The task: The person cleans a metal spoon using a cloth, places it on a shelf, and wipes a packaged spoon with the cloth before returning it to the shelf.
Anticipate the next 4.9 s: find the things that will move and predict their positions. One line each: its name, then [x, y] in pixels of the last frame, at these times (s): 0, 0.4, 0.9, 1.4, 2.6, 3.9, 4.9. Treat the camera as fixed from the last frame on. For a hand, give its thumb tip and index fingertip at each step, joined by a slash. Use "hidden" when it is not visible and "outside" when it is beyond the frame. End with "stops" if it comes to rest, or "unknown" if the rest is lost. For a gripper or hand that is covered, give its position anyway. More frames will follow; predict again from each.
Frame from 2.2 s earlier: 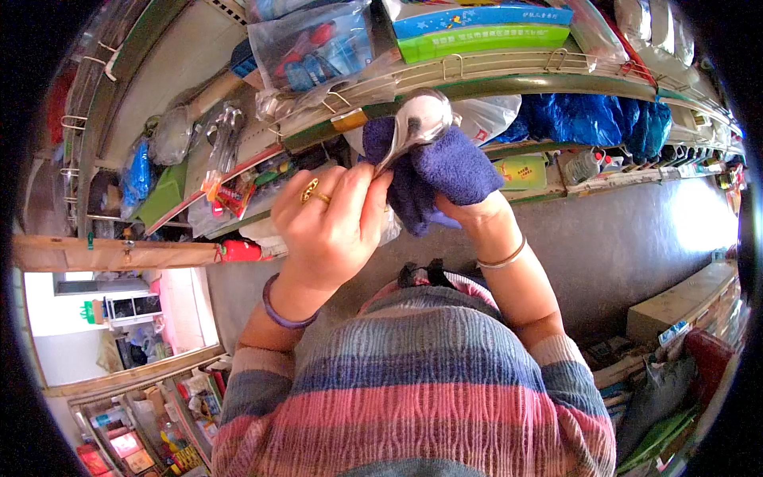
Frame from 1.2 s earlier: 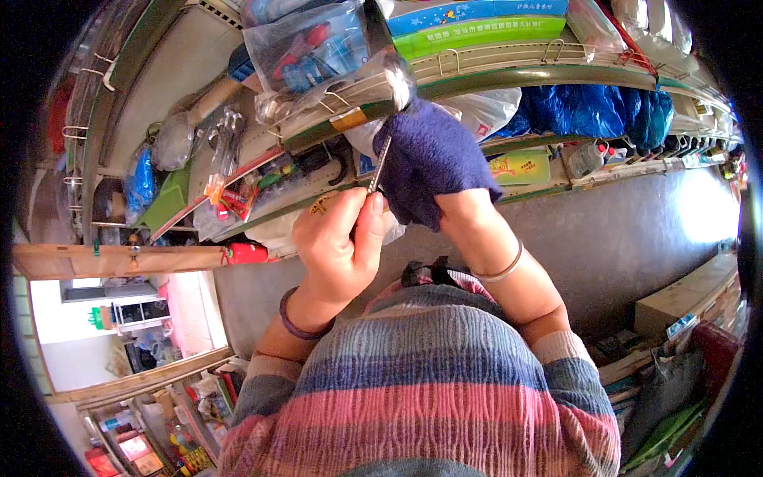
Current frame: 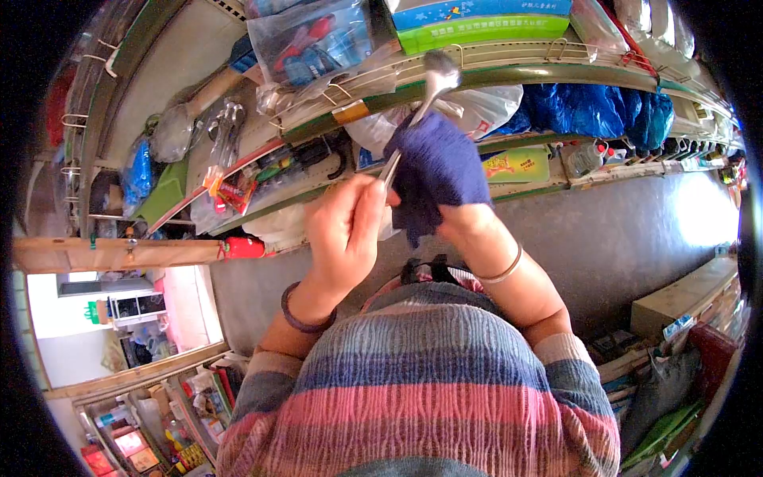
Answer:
dark blue cloth: [436, 169] [423, 188] [424, 210] [415, 227] [435, 150] [449, 125] [499, 130]
single metal spoon: [412, 123] [406, 107] [364, 147] [336, 153] [397, 195] [413, 133] [442, 154]
left hand: [379, 186]/[384, 204] [379, 190]/[378, 202] [369, 188]/[390, 176] [345, 181]/[343, 185] [367, 238]/[364, 232] [422, 152]/[451, 168] [432, 205]/[422, 216]
right hand: [384, 159]/[390, 150] [373, 189]/[377, 181] [372, 218]/[380, 207] [383, 240]/[380, 229] [405, 136]/[395, 108] [412, 133]/[396, 119] [467, 138]/[456, 132]

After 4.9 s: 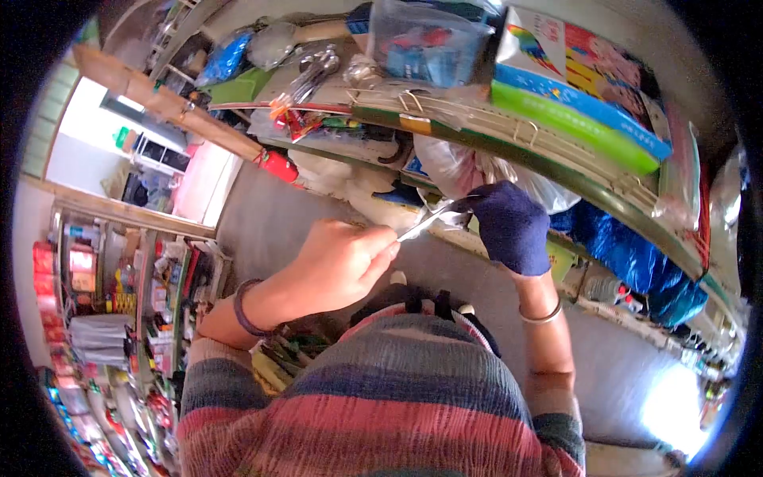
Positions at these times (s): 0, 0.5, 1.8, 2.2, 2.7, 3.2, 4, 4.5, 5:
dark blue cloth: [510, 224] [459, 260] [457, 263] [471, 289] [458, 168] [499, 230] [475, 179] [489, 177] [466, 215]
single metal spoon: [432, 218] [300, 86] hidden hidden hidden hidden hidden hidden hidden
tied bundle of metal spoons: hidden hidden [383, 60] [369, 17] [441, 109] [475, 166] [471, 173] [447, 187] [453, 191]
left hand: [395, 251]/[383, 254] [300, 98]/[296, 100] [374, 59]/[369, 54] [344, 25]/[337, 20] [391, 118]/[388, 151] [448, 175]/[453, 194] [439, 172]/[434, 210] [438, 192]/[428, 210] [433, 202]/[424, 220]
right hand: [478, 213]/[472, 203] [498, 238]/[483, 239] [473, 298]/[478, 293] [493, 283]/[499, 279] [512, 175]/[519, 142] [544, 214]/[548, 192] [472, 203]/[478, 168] [463, 198]/[466, 159] [506, 224]/[513, 181]

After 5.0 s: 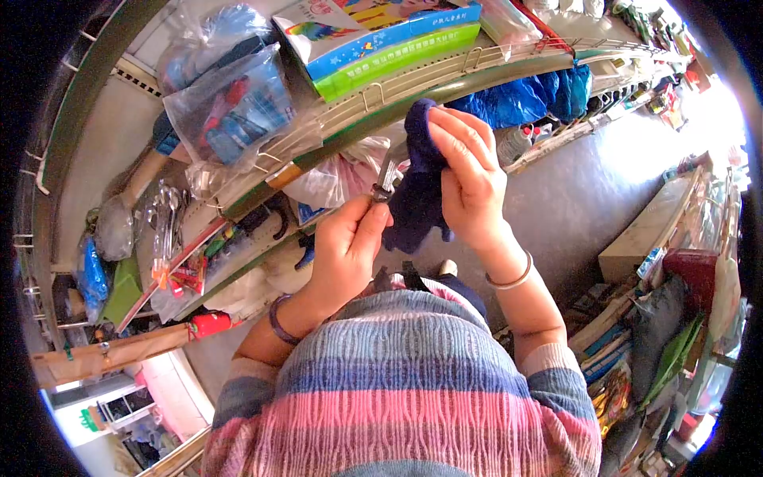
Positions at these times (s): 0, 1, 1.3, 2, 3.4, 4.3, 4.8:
dark blue cloth: [418, 185] [403, 199] [405, 179] [373, 163] [374, 161] [334, 169] [389, 182]
tied bundle of metal spoons: [385, 181] [365, 153] [364, 144] [355, 140] [359, 126] [322, 112] [323, 114]
left hand: [382, 204]/[386, 226] [345, 176]/[375, 201] [345, 170]/[376, 199] [350, 167]/[355, 203] [352, 176]/[357, 199] [319, 160]/[333, 179] [315, 158]/[332, 184]
right hand: [449, 161]/[429, 124] [434, 188]/[407, 148] [423, 153]/[391, 132] [366, 136]/[359, 129] [359, 116]/[360, 120] [354, 191]/[335, 147] [401, 149]/[392, 133]

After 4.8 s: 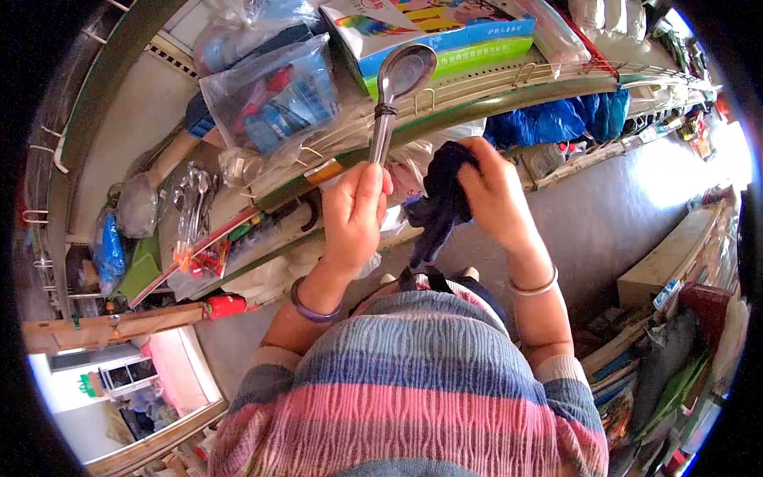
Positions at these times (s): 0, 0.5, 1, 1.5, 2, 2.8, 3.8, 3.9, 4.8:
dark blue cloth: [442, 197] [508, 166] [450, 173] [437, 165] [445, 168] [441, 174] [426, 223] [432, 222] [419, 224]
tied bundle of metal spoons: [384, 119] [381, 121] [414, 144] [421, 137] [440, 122] [429, 110] [385, 176] [388, 177] [348, 159]
left hand: [372, 165]/[386, 193] [368, 167]/[383, 192] [402, 198]/[404, 221] [406, 203]/[410, 222] [408, 206]/[411, 221] [424, 190]/[407, 142] [380, 117]/[373, 82] [384, 122]/[380, 89] [345, 114]/[328, 87]
right hand: [458, 165]/[450, 147] [549, 167]/[511, 139] [425, 166]/[426, 138] [401, 174]/[394, 155] [406, 180]/[399, 149] [411, 161]/[411, 139] [429, 223]/[421, 207] [426, 229]/[417, 207] [382, 222]/[386, 195]

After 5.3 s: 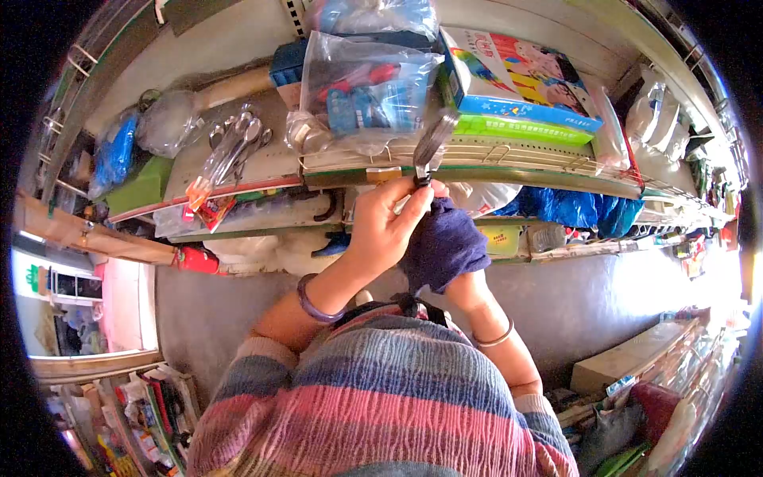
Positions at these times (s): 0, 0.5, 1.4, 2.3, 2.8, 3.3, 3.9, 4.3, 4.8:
dark blue cloth: [444, 244] [529, 233] [503, 268] [512, 282] [525, 290] [516, 281] [545, 228] [547, 241] [571, 255]
tied bundle of metal spoons: [426, 167] [460, 186] [226, 134] [228, 139] [228, 139] hidden hidden hidden hidden
spoon in clear plastic packaging: hidden hidden hidden hidden [362, 108] [368, 90] [477, 236] [491, 236] [508, 222]
left hand: [425, 191]/[434, 189] [445, 206]/[441, 188] [238, 149]/[236, 141] [264, 126]/[264, 111] [347, 112]/[347, 107] [335, 86]/[349, 86] [448, 226]/[475, 220] [479, 240]/[460, 255] [489, 245]/[475, 245]
right hand: [417, 237]/[424, 223] [488, 228]/[500, 200] [493, 246]/[507, 247] [524, 255]/[519, 257] [522, 266]/[532, 271] [504, 258]/[510, 255] [524, 200]/[539, 194] [541, 213]/[545, 212] [556, 235]/[566, 226]

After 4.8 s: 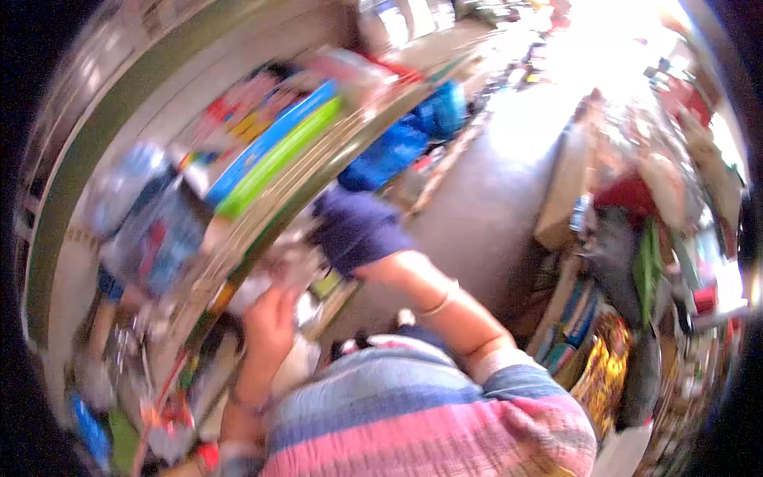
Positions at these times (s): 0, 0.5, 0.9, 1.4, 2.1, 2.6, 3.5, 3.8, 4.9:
dark blue cloth: [358, 229] [358, 237] [338, 225] [339, 248] [353, 261] [344, 246] [356, 257] [356, 250] [362, 216]
spoon in clear plastic packaging: [292, 260] [262, 245] [291, 252] [279, 278] [303, 289] [315, 263] [280, 233] [283, 230] [292, 245]
left hand: [291, 292]/[289, 299] [264, 278]/[276, 280] [292, 298]/[295, 292] [273, 306]/[268, 312] [292, 302]/[283, 308] [311, 289]/[308, 300] [288, 266]/[298, 268] [287, 267]/[301, 263] [275, 285]/[268, 277]
right hand: [328, 231]/[329, 216] [335, 245]/[336, 218] [303, 222]/[297, 187] [318, 258]/[310, 243] [330, 271]/[326, 258] [328, 228]/[320, 217] [334, 250]/[322, 236] [330, 252]/[324, 238] [319, 227]/[315, 210]

